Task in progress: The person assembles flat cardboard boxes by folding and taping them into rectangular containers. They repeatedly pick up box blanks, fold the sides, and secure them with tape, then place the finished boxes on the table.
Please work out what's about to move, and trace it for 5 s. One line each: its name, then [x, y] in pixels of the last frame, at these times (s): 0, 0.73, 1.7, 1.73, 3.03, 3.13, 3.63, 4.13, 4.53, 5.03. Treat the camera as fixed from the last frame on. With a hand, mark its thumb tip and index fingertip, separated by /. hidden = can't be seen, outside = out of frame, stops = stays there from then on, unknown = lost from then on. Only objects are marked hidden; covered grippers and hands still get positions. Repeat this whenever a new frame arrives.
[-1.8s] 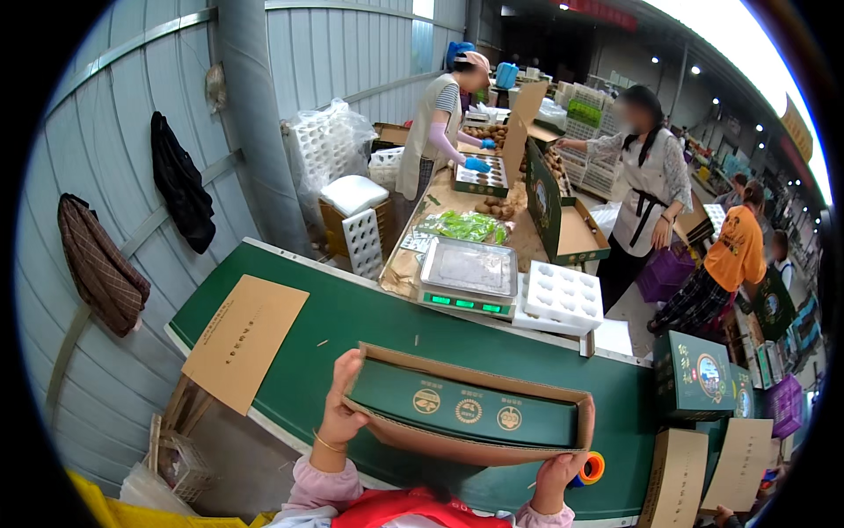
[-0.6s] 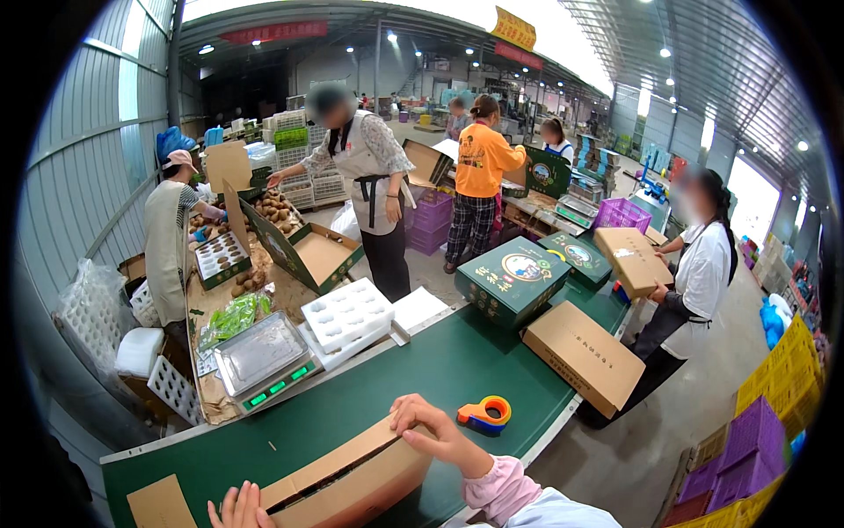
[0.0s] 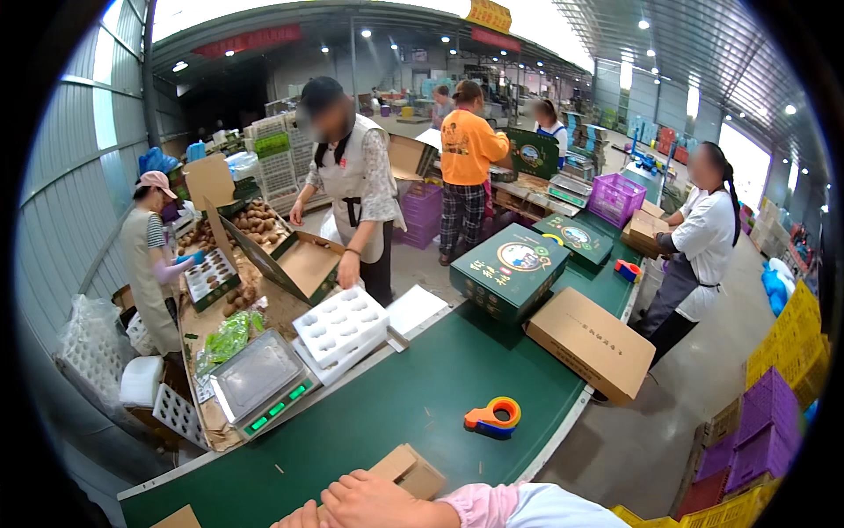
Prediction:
brown cardboard box: [393, 483] [376, 451] [365, 436] [364, 436] [372, 449] [371, 454] [333, 506] outside [339, 520] [341, 516]
left hand: [325, 522]/[314, 506] [293, 484]/[286, 471] [283, 471]/[278, 462] [284, 471]/[279, 462] [289, 486]/[282, 473] [289, 489]/[283, 476] [262, 524]/[267, 519] outside outside outside
right hand: [334, 522]/[346, 510] [295, 489]/[309, 484] [283, 483]/[304, 480] [284, 483]/[305, 480] [292, 486]/[306, 480] [294, 488]/[307, 481] [324, 502]/[338, 497] [388, 495]/[399, 487] [384, 483]/[400, 477] [391, 477]/[398, 470]

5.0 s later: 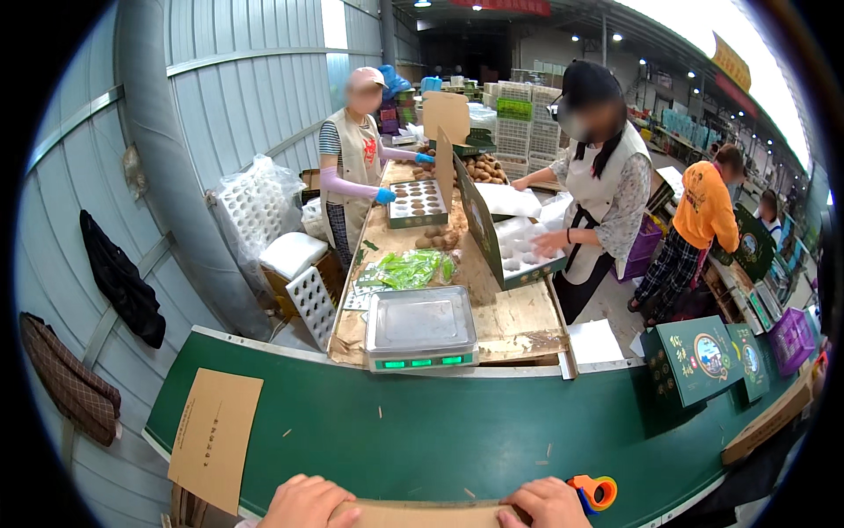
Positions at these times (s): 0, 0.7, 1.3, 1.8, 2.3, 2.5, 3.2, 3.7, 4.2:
brown cardboard box: [429, 515] outside outside outside [596, 507] [650, 502] [674, 485] [687, 461] [698, 458]
green printed gift box: [662, 379] [662, 379] [662, 379] [662, 379] [662, 379] [662, 379] [662, 379] [662, 379] [648, 390]
left hand: [356, 509]/[350, 507] [363, 474]/[344, 480] [375, 473]/[350, 478] [288, 415]/[303, 418] [489, 439]/[506, 445] [583, 429]/[588, 441] [621, 464]/[621, 459] [535, 477]/[519, 472] [638, 376]/[629, 387]
right hand: [506, 512]/[516, 508] [496, 490]/[510, 488] [434, 511]/[454, 489] outside/[512, 488] outside outside outside [692, 448]/[685, 443] [696, 404]/[683, 400]

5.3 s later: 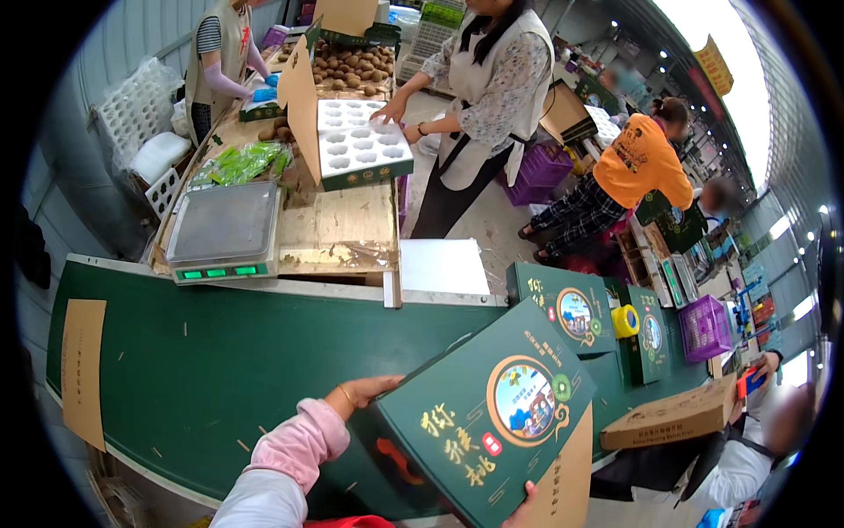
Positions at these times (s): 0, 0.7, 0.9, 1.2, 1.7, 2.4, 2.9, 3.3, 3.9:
brown cardboard box: [83, 370] [83, 370] [83, 370] [83, 370] [46, 368] [186, 298] [250, 525] outside outside
green printed gift box: [488, 416] [326, 430] [219, 429] [174, 396] [168, 385] [132, 379] stops
green printed gift box: [409, 465] outside outside [120, 492] [103, 439] stops
left hand: [397, 371]/[416, 386] [243, 445]/[256, 425] [164, 452]/[176, 434] [134, 431]/[138, 426] [93, 426]/[95, 422] [110, 410]/[114, 397] [153, 511]/[142, 489] outside/[160, 513] outside/[145, 515]
right hand: [528, 481]/[510, 467] [437, 471]/[417, 461] [316, 468]/[308, 461] [234, 432]/[240, 427] [210, 436]/[217, 413] [312, 445]/[311, 416] [452, 416]/[460, 374] [482, 409]/[475, 404] [486, 434]/[488, 426]

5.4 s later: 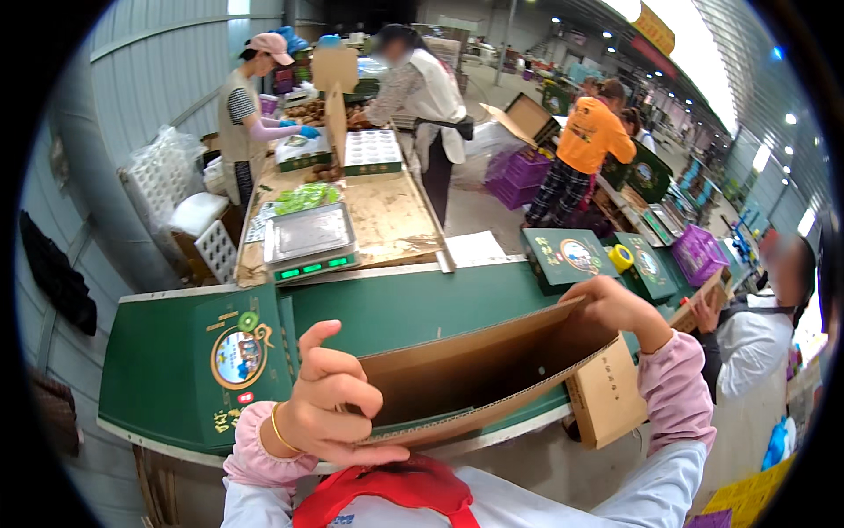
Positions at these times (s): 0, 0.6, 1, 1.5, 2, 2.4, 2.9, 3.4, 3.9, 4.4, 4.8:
brown cardboard box: [468, 376] [422, 362] [414, 362] [421, 369] [424, 374] [405, 378] [416, 379] [415, 372] [433, 379] [441, 399] [421, 379]
left hand: [400, 440]/[342, 429] [346, 395]/[336, 351] [304, 382]/[312, 365] [319, 392]/[332, 371] [360, 415]/[372, 367] [369, 411]/[384, 371] [372, 410]/[342, 342] [392, 406]/[336, 343] [408, 442]/[392, 396] [410, 457]/[393, 417] [310, 413]/[287, 374]
right hand: [575, 316]/[562, 308] [562, 282]/[562, 280] [535, 350]/[524, 333] [524, 327]/[529, 285] [484, 380]/[486, 336] [456, 408]/[410, 340] [459, 401]/[429, 329] [459, 401]/[423, 316] [458, 404]/[421, 334] [475, 434]/[422, 366] [502, 388]/[462, 329]

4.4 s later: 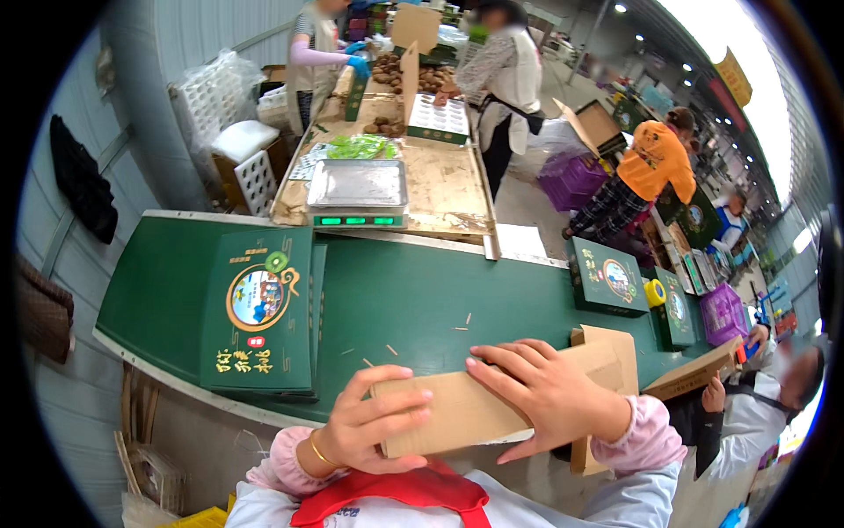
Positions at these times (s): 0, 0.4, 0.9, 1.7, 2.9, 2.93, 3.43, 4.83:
brown cardboard box: [481, 403] [458, 372] [516, 383] [431, 465] [391, 472] [388, 474] hidden [340, 432]
green printed gift box: [260, 306] [260, 306] [274, 315] [271, 311] [279, 298] [279, 298] [293, 318] [268, 285]
left hand: [431, 453]/[428, 411] [331, 380]/[315, 334] [226, 311]/[209, 297] [327, 357]/[323, 338] [385, 312]/[371, 297] [384, 319]/[378, 300] [311, 339]/[319, 326] [357, 322]/[345, 329]
right hand: [500, 443]/[472, 364] [536, 402]/[518, 333] [635, 430]/[652, 407] outside outside/[474, 527] outside unknown

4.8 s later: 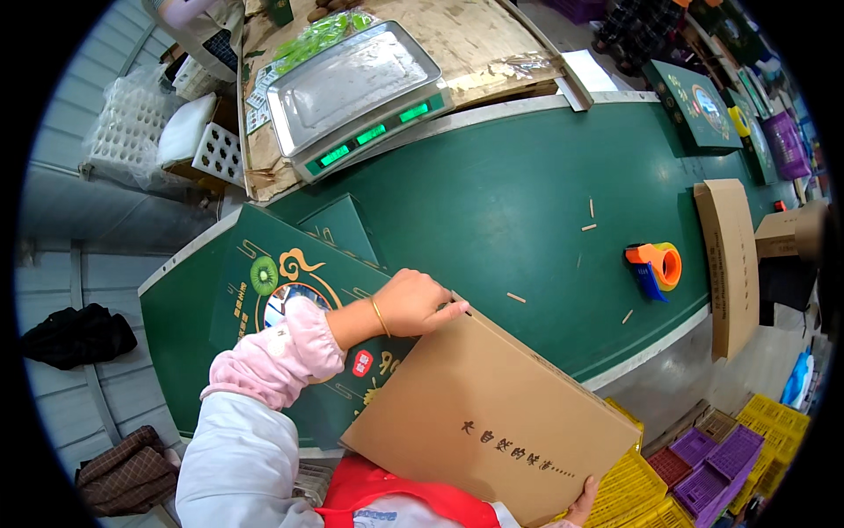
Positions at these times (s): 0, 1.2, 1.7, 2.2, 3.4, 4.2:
brown cardboard box: [485, 420] [497, 369] [553, 255] [688, 363] [661, 325] [685, 242]
green printed gift box: [303, 310] hidden [578, 159] [721, 326] hidden hidden
left hand: [457, 297]/[441, 307] [385, 344]/[397, 338] [634, 476]/[687, 398] [630, 424]/[684, 376] [532, 424]/[529, 380] [541, 185]/[567, 181]
right hand: [591, 475]/[589, 462] [605, 389]/[590, 380] [565, 319]/[536, 315] [755, 326]/[768, 268] [619, 384]/[674, 248] [746, 307]/[761, 275]

